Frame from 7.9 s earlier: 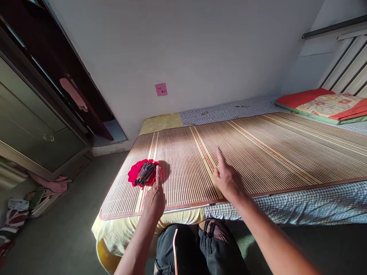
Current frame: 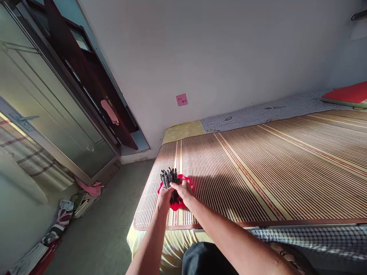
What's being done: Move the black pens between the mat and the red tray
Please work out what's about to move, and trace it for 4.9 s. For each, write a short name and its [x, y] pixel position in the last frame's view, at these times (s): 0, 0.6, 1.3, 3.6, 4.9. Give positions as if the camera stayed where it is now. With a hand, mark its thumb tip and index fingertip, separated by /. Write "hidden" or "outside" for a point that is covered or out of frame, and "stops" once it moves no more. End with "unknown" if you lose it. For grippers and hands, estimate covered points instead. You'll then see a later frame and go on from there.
bunch of black pens: [171, 184] [173, 183] [175, 180] [176, 190] [174, 189]
left hand: [176, 181]/[175, 182] [182, 187]/[179, 179] [184, 189]/[181, 179] [183, 201]/[169, 184] [183, 204]/[182, 193]
right hand: [170, 182]/[173, 179] [174, 183]/[174, 179] [178, 186]/[174, 180] unknown

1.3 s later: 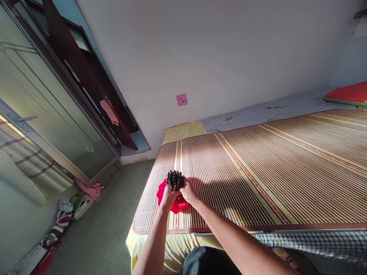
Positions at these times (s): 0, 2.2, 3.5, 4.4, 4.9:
bunch of black pens: [175, 183] [176, 192] stops
left hand: [185, 191]/[181, 181] [183, 203]/[170, 186] [184, 207]/[182, 195] [163, 195]/[161, 189] [173, 194]/[170, 191]

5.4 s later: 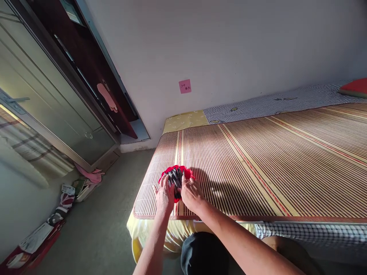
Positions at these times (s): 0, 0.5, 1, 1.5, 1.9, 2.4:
right hand: [180, 187]/[181, 176] [181, 193]/[180, 187] [186, 188]/[184, 187] [186, 190]/[183, 187] [219, 206]/[211, 204] [221, 208]/[214, 207]

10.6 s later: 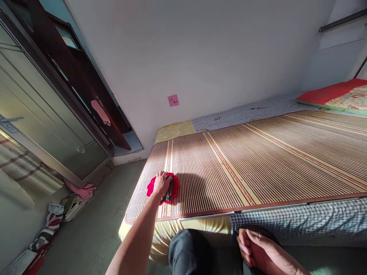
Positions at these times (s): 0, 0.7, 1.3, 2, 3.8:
left hand: [169, 176]/[169, 173] [170, 176]/[171, 174] [170, 177]/[171, 176] [161, 182]/[162, 177] [160, 195]/[160, 195]

